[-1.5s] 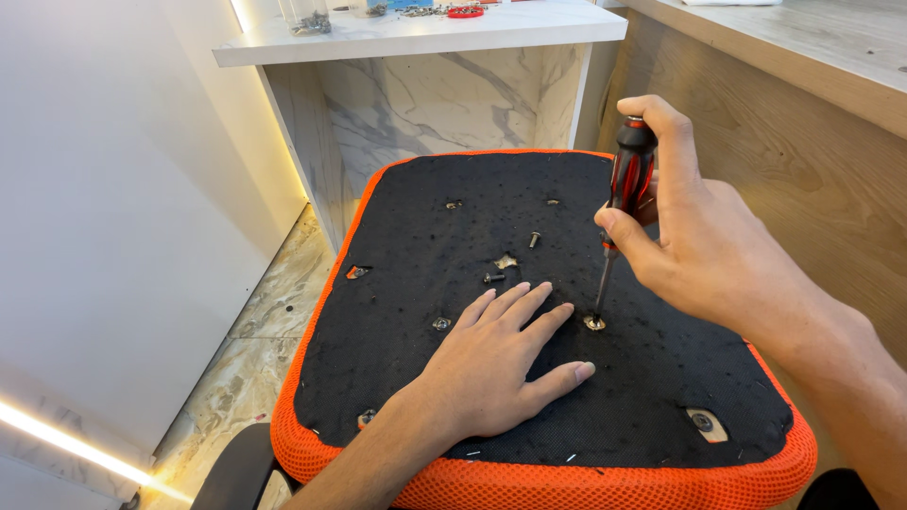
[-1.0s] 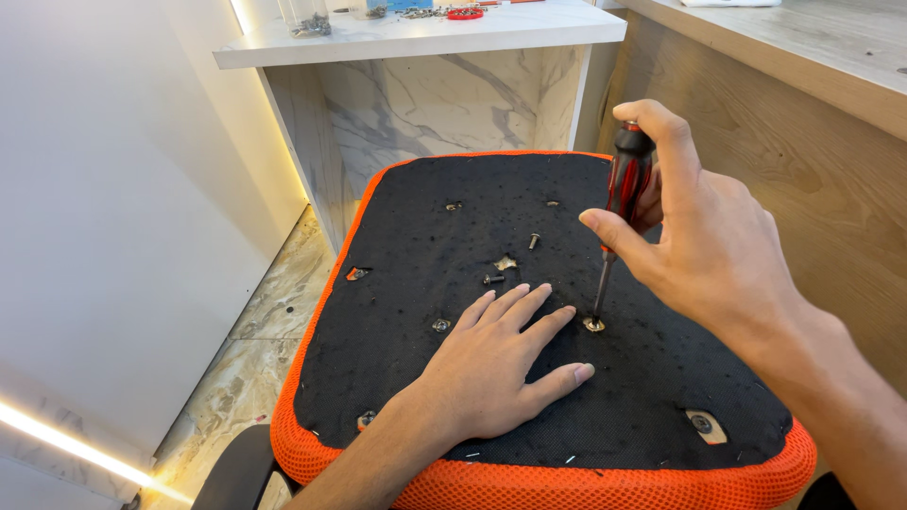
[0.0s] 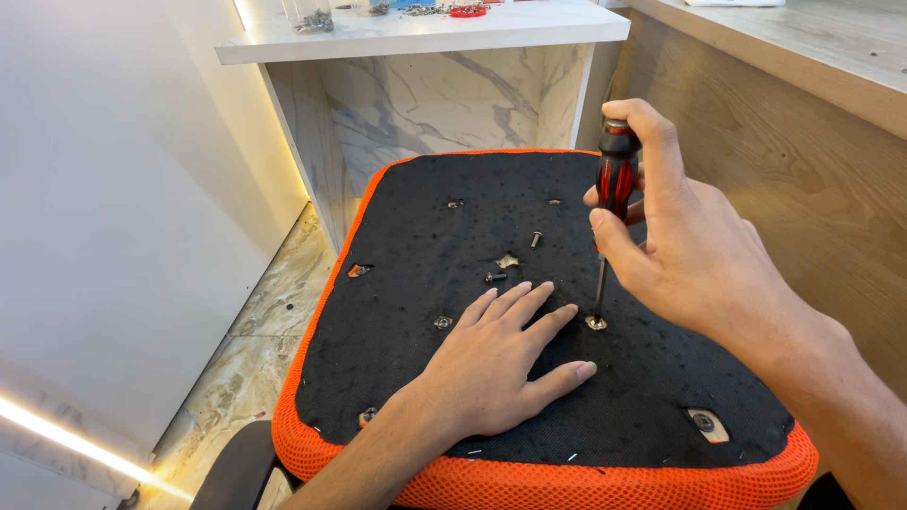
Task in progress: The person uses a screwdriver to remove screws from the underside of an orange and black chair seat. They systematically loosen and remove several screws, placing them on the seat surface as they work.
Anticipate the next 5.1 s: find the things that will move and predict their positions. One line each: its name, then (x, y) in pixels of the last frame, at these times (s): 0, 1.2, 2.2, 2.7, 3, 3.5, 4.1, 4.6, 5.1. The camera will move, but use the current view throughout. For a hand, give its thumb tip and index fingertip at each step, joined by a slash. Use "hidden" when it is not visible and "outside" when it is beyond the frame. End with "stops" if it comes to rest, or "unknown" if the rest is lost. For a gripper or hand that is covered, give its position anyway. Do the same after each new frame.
red and black screwdriver: (612, 203) (626, 202) (531, 206) (455, 221) (458, 222) (446, 229) (448, 197) (468, 206) (534, 229)
left hand: (586, 375)/(565, 311) (600, 373)/(589, 319) (423, 328)/(432, 310) (425, 331)/(437, 317) (424, 329)/(437, 315) (428, 326)/(437, 312) (455, 308)/(441, 306) (451, 327)/(448, 311) (450, 330)/(456, 308)
right hand: (581, 209)/(610, 100) (601, 205)/(644, 102) (523, 199)/(578, 116) (431, 219)/(461, 126) (436, 218)/(473, 128) (416, 228)/(450, 135) (442, 199)/(429, 181) (466, 209)/(442, 210) (534, 205)/(503, 215)

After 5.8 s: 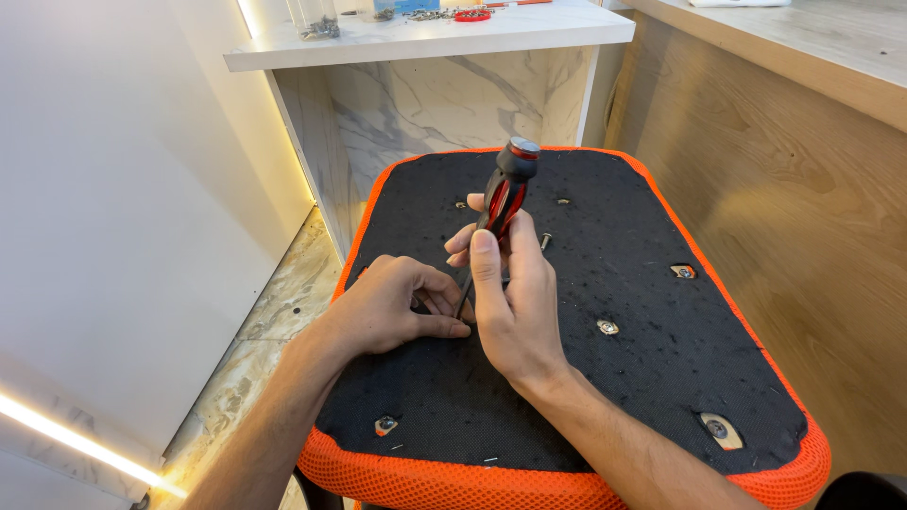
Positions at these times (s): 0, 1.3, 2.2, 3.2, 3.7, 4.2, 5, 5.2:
red and black screwdriver: (495, 227) (484, 219) (484, 218) (483, 217) (502, 223) (521, 226) (471, 212) (478, 224)
left hand: (460, 335)/(458, 316) (459, 332)/(452, 317) (461, 332)/(464, 312) (460, 332)/(466, 312) (461, 333)/(463, 313) (456, 332)/(462, 310) (450, 338)/(438, 319) (453, 341)/(436, 318)
right hand: (480, 236)/(474, 204) (461, 234)/(458, 231) (465, 227)/(455, 231) (460, 230)/(460, 229) (474, 230)/(465, 235) (523, 232)/(487, 218) (454, 236)/(445, 229) (448, 241)/(444, 237)

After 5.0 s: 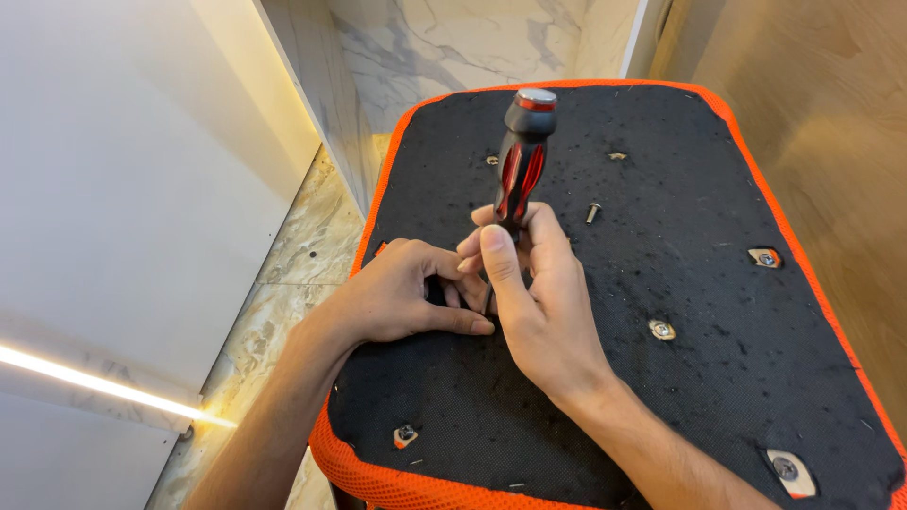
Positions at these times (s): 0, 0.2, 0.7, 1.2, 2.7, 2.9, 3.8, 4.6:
red and black screwdriver: (512, 205) (519, 218) (537, 218) (533, 209) (490, 203) (507, 206) (515, 208) (518, 216)
left hand: (482, 333)/(469, 313) (485, 336)/(468, 312) (479, 329)/(474, 305) (478, 316)/(486, 292) (484, 318)/(477, 302) (484, 320)/(481, 300) (486, 316)/(480, 303) (482, 324)/(475, 307)
right hand: (493, 230)/(482, 222) (488, 235)/(481, 230) (500, 233)/(489, 217) (500, 215)/(494, 218) (473, 225)/(462, 218) (502, 217)/(466, 208) (486, 221)/(475, 230) (489, 227)/(481, 229)

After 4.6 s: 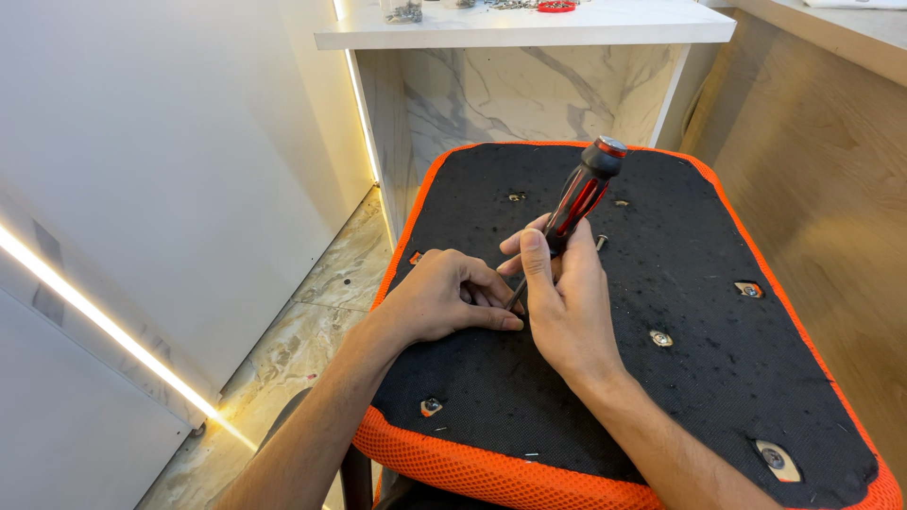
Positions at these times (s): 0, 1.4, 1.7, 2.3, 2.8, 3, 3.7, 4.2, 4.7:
red and black screwdriver: (563, 225) (530, 214) (544, 210) (551, 208) (550, 210) (571, 216) (548, 209) stops
left hand: (515, 327)/(510, 310) (511, 321)/(507, 306) (513, 311)/(504, 305) (504, 320)/(507, 298) (491, 322)/(504, 302) (490, 298)/(501, 266) (488, 280)/(485, 245) stops
right hand: (533, 234)/(524, 235) (521, 227)/(506, 223) (546, 223)/(508, 226) (540, 220)/(516, 217) (547, 220)/(521, 214) (552, 218)/(528, 226) (562, 213)/(521, 204) (564, 209)/(522, 206) (547, 216)/(521, 211)

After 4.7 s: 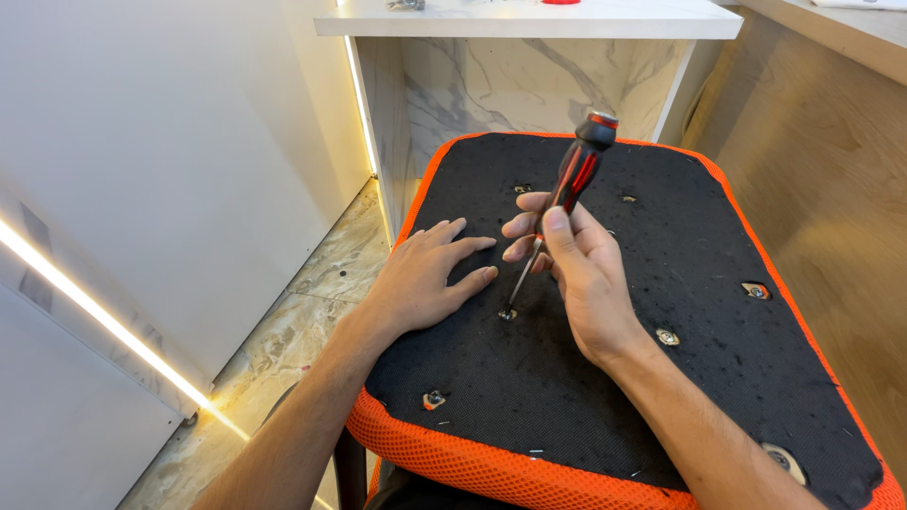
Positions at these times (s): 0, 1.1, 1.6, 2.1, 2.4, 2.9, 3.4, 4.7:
red and black screwdriver: (560, 207) (555, 210) (566, 211) (566, 211) (548, 204) (544, 227) (599, 220) (675, 258)
left hand: (491, 277)/(488, 241) (489, 279)/(487, 242) (490, 278)/(487, 242) (491, 278)/(488, 242) (491, 278)/(488, 243) (492, 278)/(489, 242) (493, 279)/(489, 244) (558, 279)/(560, 262)
right hand: (555, 213)/(527, 208) (535, 218)/(515, 224) (543, 212)/(524, 222) (542, 216)/(524, 214) (549, 217)/(524, 210) (553, 218)/(527, 204) (606, 198)/(589, 190) (657, 241)/(654, 244)

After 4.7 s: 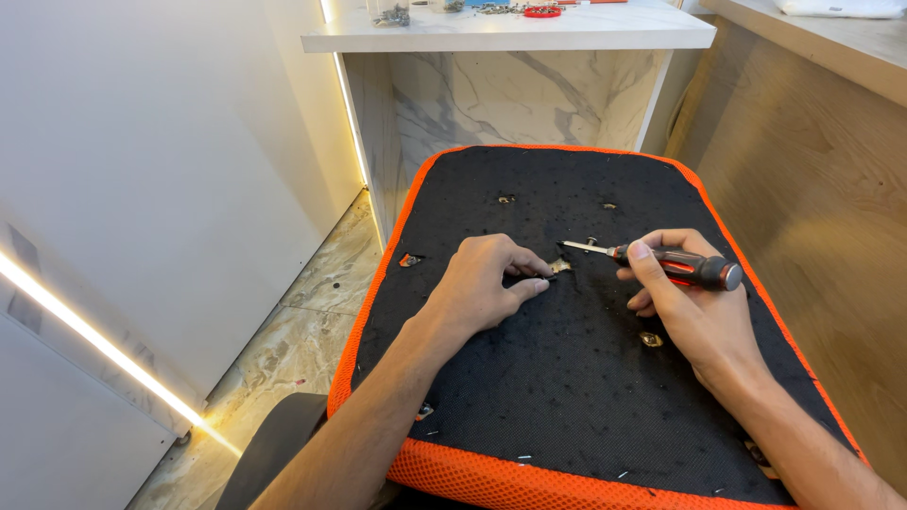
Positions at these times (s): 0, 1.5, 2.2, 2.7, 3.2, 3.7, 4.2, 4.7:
red and black screwdriver: (655, 261) (657, 276) (660, 276) (659, 284) (658, 282) (653, 277) (621, 247) (673, 258)
left hand: (544, 284)/(545, 267) (545, 283)/(547, 258) (544, 293)/(540, 270) (544, 298)/(540, 275) (544, 300)/(541, 280) (544, 298)/(540, 282) (542, 303)/(538, 288) (543, 300)/(545, 283)
right hand: (637, 245)/(635, 248) (645, 265)/(644, 274) (656, 262)/(652, 274) (652, 270)/(650, 280) (654, 266)/(652, 278) (641, 270)/(640, 271) (570, 256)/(571, 245) (607, 252)/(605, 270)

